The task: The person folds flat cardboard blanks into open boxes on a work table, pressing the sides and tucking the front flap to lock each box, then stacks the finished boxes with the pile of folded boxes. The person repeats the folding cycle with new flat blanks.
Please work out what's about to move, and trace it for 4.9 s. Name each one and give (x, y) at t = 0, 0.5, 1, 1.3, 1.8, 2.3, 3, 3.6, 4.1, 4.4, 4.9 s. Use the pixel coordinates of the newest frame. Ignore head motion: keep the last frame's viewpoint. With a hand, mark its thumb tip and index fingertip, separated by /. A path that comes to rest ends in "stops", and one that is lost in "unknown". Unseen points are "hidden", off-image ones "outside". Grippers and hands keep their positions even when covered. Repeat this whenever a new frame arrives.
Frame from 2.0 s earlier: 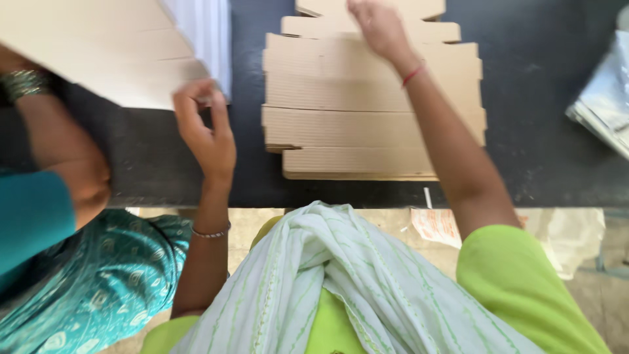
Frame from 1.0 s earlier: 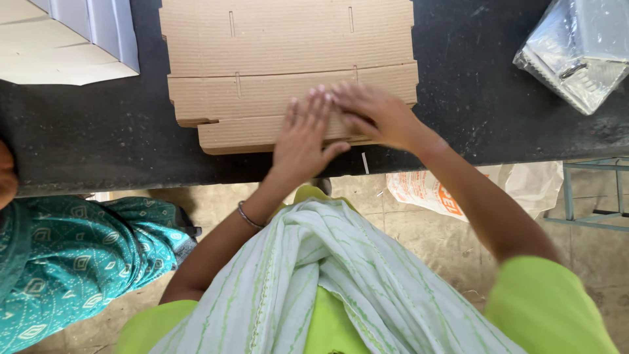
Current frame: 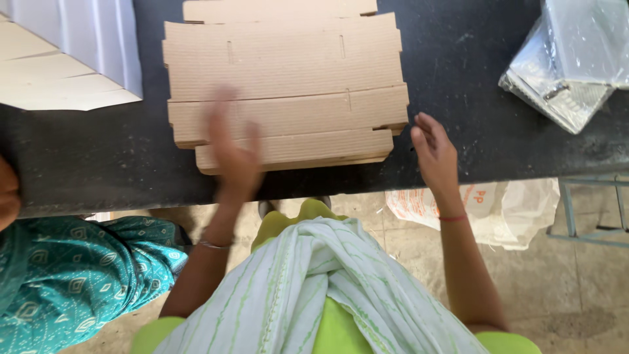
brown and white cardboard box blank: (287, 61) (290, 59) (330, 69) (330, 71) (334, 58) (332, 74) (335, 74) (330, 68) (324, 72) (323, 74) (324, 77)
left hand: (258, 126)/(240, 105) (200, 108)/(189, 99) (239, 117)/(207, 101) (242, 115)/(215, 100) (229, 122)/(225, 109) (343, 147)/(315, 108) (293, 76)/(266, 63) (286, 61)/(251, 25) (289, 63)/(271, 40) (292, 62)/(274, 43) (292, 15)/(284, 20)
right hand: (417, 130)/(421, 116) (399, 102)/(397, 96) (438, 113)/(446, 100) (439, 115)/(454, 98) (448, 115)/(445, 101) (364, 135)/(383, 100) (397, 58)/(383, 56) (369, 52)/(396, 21) (362, 63)/(364, 38) (349, 55)/(354, 38) (365, 5)/(363, 30)

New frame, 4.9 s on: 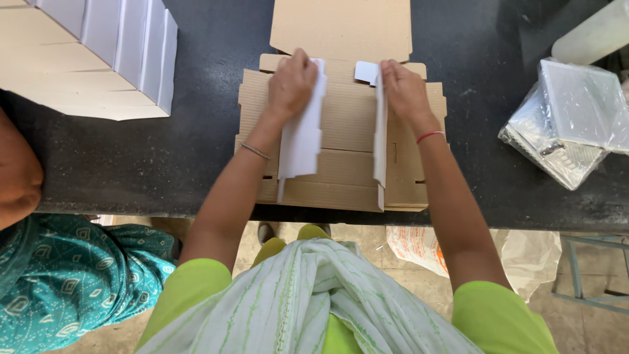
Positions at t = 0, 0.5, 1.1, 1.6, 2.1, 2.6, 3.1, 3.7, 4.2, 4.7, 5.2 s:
brown and white cardboard box blank: (339, 113) (339, 117) (333, 116) (335, 119) (338, 118) (336, 115) (338, 117) (340, 123) (340, 127) (350, 110) (357, 117)
left hand: (317, 58)/(309, 61) (270, 41)/(285, 40) (310, 224)/(302, 205) (294, 196)/(296, 173) (221, 122)/(237, 129) (271, 20)/(300, 35) (281, 48)/(285, 58) (304, 98)/(286, 73) (298, 103)/(281, 72) (290, 136)/(271, 122) (346, 157)/(335, 151)
right hand: (382, 56)/(379, 76) (432, 66)/(418, 59) (349, 233)/(360, 209) (326, 223)/(327, 201) (344, 184)/(339, 182) (340, 183)/(337, 182) (343, 182)/(339, 181) (333, 193)/(305, 180) (313, 196)/(321, 190) (354, 177)/(349, 160) (347, 164)/(357, 164)

